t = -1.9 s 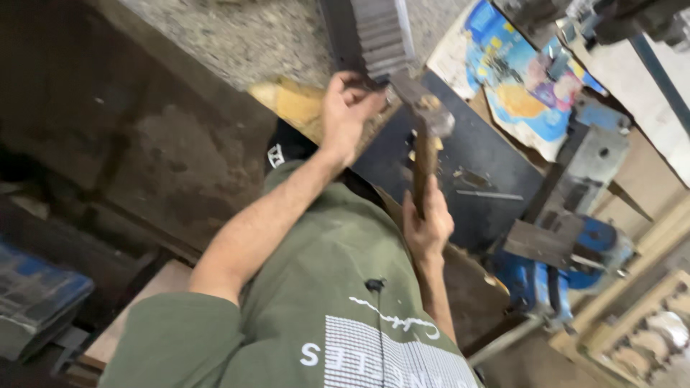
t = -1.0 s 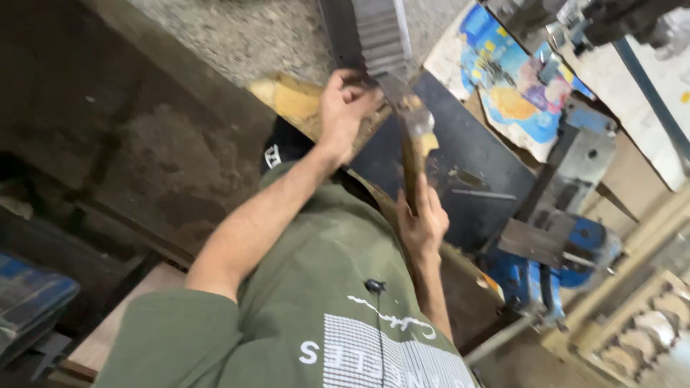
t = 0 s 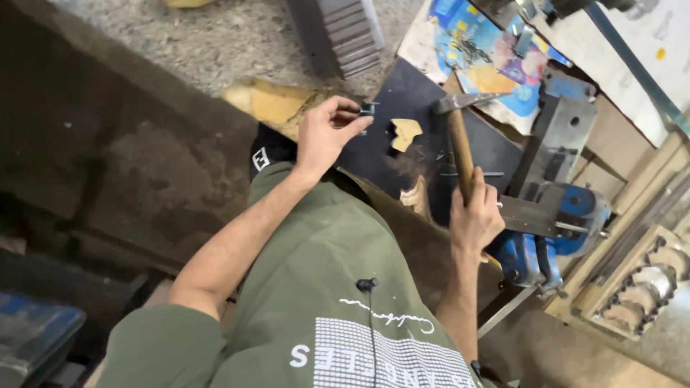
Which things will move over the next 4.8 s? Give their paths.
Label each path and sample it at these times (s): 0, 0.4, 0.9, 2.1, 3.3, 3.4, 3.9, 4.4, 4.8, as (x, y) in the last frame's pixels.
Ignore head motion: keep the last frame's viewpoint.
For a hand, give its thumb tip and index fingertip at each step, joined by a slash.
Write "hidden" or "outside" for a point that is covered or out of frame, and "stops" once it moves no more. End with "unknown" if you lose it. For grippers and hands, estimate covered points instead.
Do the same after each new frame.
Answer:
wooden-handled hammer: (460, 145) (464, 115) stops
small bent metal strip: (365, 111) (373, 123) (379, 127) (445, 173) (457, 206) (463, 197) (454, 194) (441, 196) (433, 191)
small shaped plywood template: (404, 134) (408, 133) (394, 142) (465, 196) (503, 217) (491, 208) (482, 207) (472, 208) (467, 203)
left hand: (368, 124)/(361, 114) (376, 133)/(369, 120) (379, 135)/(375, 126) (425, 193)/(433, 180) (443, 217)/(460, 198) (440, 215)/(453, 197) (440, 213)/(453, 172) (432, 206)/(444, 173) (429, 198)/(436, 172)
right hand: (462, 189)/(482, 170) (399, 138)/(417, 124) (393, 147)/(398, 140) (451, 200)/(468, 190) (480, 222)/(475, 212) (475, 215)/(464, 211) (470, 213)/(450, 210) (466, 215)/(442, 211) (463, 210)/(441, 212)

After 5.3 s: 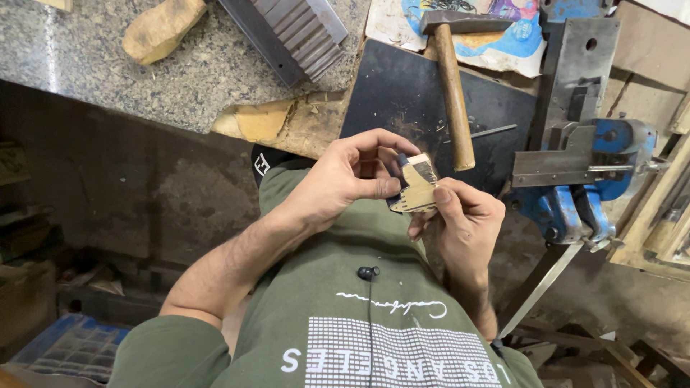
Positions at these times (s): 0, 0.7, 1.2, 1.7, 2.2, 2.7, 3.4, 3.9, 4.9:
wooden-handled hammer: (451, 78) (451, 78) (451, 78) (451, 78) (415, 99) (386, 113) (382, 113) (405, 121) (451, 80)
small bent metal strip: (398, 176) (391, 170) (323, 90) (309, 55) (316, 58) (322, 61) (316, 61) (312, 62) (373, 123)
small shaped plywood template: (416, 184) (409, 174) (370, 113) (376, 114) stops
left hand: (403, 188)/(414, 153) (392, 179)/(396, 164) (327, 102)/(318, 92) (313, 68)/(297, 64) (320, 72)/(302, 66) (323, 73)/(304, 66) (321, 70)/(302, 62) (316, 78)/(301, 69) (367, 149)/(357, 99)
right hand: (444, 187)/(425, 189) (435, 173)/(415, 176) (386, 106)/(393, 109) (438, 80)/(467, 44) (416, 141)/(435, 99) (393, 154)/(404, 121) (391, 152)/(402, 120) (408, 158)/(419, 127) (371, 158)/(378, 154)

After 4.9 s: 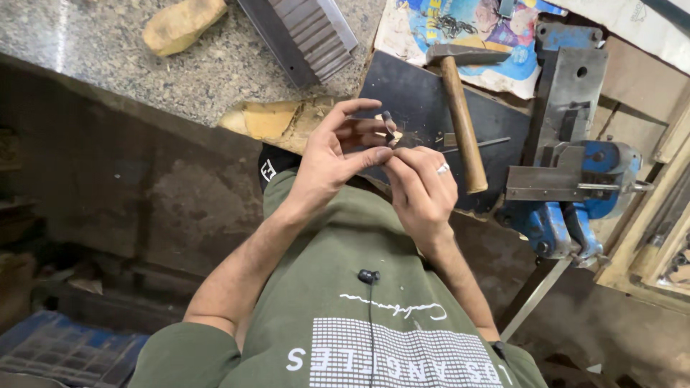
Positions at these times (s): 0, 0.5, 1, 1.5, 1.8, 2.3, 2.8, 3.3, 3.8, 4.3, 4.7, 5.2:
small bent metal strip: (389, 129) (385, 137) (393, 137) (413, 157) (415, 158) (413, 166) (408, 167) (369, 137) (428, 141) (555, 194) (586, 159) (579, 126)
small shaped plywood template: (386, 129) (393, 143) (408, 141) (429, 155) (429, 160) (428, 168) (423, 169) (395, 139) (445, 162) (504, 188) stops
long steel lever of the blue bender: (534, 300) (534, 300) (534, 300) (534, 300) (534, 300) (534, 300) (534, 300) (534, 300) (534, 300) (534, 300) (534, 300) (510, 336)
left hand: (381, 154)/(375, 108) (375, 149)/(366, 108) (391, 160)/(390, 135) (409, 171)/(415, 128) (408, 170)/(415, 133) (413, 178)/(417, 142) (410, 176)/(417, 139) (374, 143)/(372, 117) (418, 142)/(417, 109) (519, 195)/(527, 181) (571, 158)/(589, 156) (564, 124)/(587, 124)
right hand: (385, 162)/(393, 158) (383, 148)/(397, 126) (419, 158)/(431, 131) (436, 169)/(449, 144) (438, 173)/(450, 149) (438, 182)/(449, 159) (431, 179)/(440, 155) (407, 142)/(406, 130) (426, 168)/(429, 161) (533, 209)/(541, 204) (538, 312)/(568, 318) (482, 382)/outside

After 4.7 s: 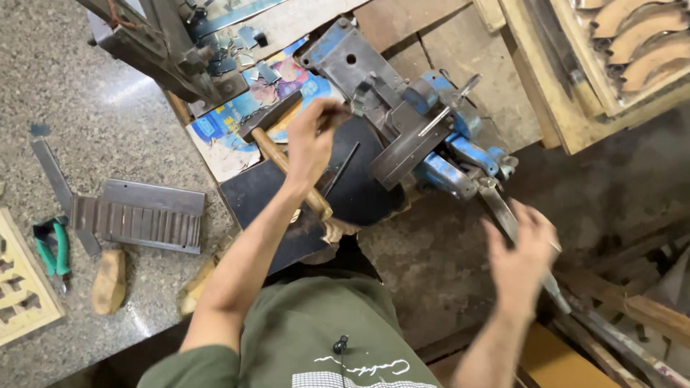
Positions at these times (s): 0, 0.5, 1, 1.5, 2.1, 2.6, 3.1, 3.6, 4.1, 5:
small bent metal strip: (347, 111) (347, 74) (349, 68) (354, 77) (366, 69) (376, 63) hidden hidden hidden hidden
long steel lever of the blue bender: (522, 246) (529, 253) (519, 250) (511, 247) (518, 254) (527, 261) (518, 247) (515, 247) (514, 254) (511, 255)
left hand: (339, 121)/(343, 109) (338, 85)/(348, 69) (338, 77)/(348, 68) (346, 77)/(352, 70) (343, 80)/(353, 71) (380, 70)/(372, 54) (371, 61)/(369, 54) (376, 68)/(375, 65) (375, 60)/(377, 57) (368, 54)/(370, 54)
right hand: (487, 228)/(515, 210) (566, 299)/(587, 303) (545, 289)/(563, 291) (535, 290)/(552, 282) (554, 307)/(577, 301) (575, 324)/(584, 321) (555, 313)/(571, 312) (548, 318)/(565, 315) (549, 316)/(564, 314) (542, 320)/(554, 320)

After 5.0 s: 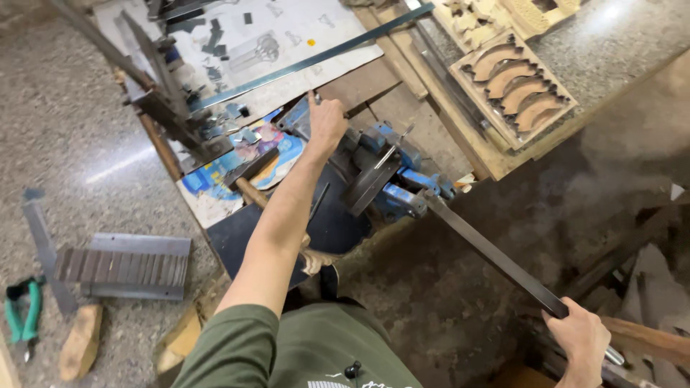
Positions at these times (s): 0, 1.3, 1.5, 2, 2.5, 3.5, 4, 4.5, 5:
small bent metal strip: hidden hidden hidden hidden (342, 149) hidden hidden hidden (349, 87)
long steel lever of the blue bender: (496, 255) (491, 251) (492, 249) (500, 260) (511, 283) (503, 248) (474, 241) (469, 234) (471, 233)
left hand: (340, 116)/(341, 116) (337, 122)/(331, 116) (336, 124)/(328, 118) (337, 125)/(333, 123) (346, 135)/(345, 130) (344, 98)/(341, 89) (361, 103)/(362, 101) (366, 118)/(367, 114) (348, 95)/(344, 84)
right hand: (542, 307)/(553, 306) (540, 303)/(556, 294) (537, 301)/(554, 289) (544, 304)/(562, 294) (577, 287)/(591, 273) (566, 288)/(576, 278) (495, 277)/(511, 276) (487, 265)/(500, 263) (487, 267)/(499, 261)

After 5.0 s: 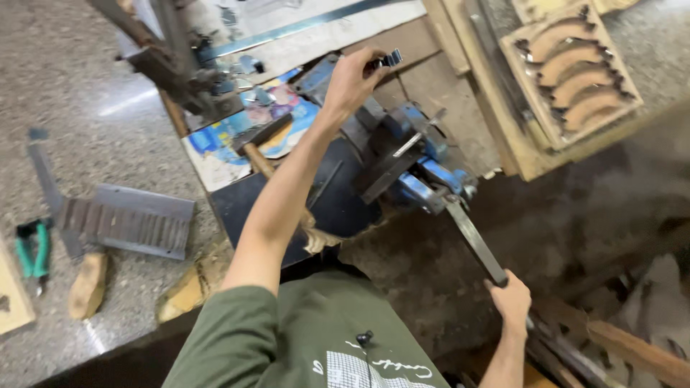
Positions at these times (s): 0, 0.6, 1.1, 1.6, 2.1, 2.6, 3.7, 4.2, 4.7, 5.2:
small bent metal strip: (387, 61) (207, 195) (206, 231) (255, 231) (251, 227) (256, 228) (267, 238) (266, 247) (271, 251) (286, 254)
small shaped plywood template: hidden (242, 235) (251, 231) (277, 213) (293, 224) (279, 231) (283, 253) (289, 256) (290, 268) (294, 273)
long steel lever of the blue bender: (477, 242) (436, 285) stops
left hand: (385, 71)/(382, 56) (195, 208)/(207, 198) (188, 240)/(199, 226) (242, 239)/(236, 207) (247, 239)/(232, 198) (255, 250)/(249, 213) (259, 253)/(259, 224) (264, 260)/(262, 232) (270, 266)/(260, 238) (278, 266)/(275, 240)
right hand: (482, 278)/(496, 273) (278, 260)/(270, 247) (252, 231)/(250, 220) (295, 221)/(291, 196) (315, 222)/(309, 186) (297, 231)/(298, 210) (301, 242)/(303, 222) (306, 245)/(309, 225) (305, 257)/(311, 234) (309, 264)/(315, 242)

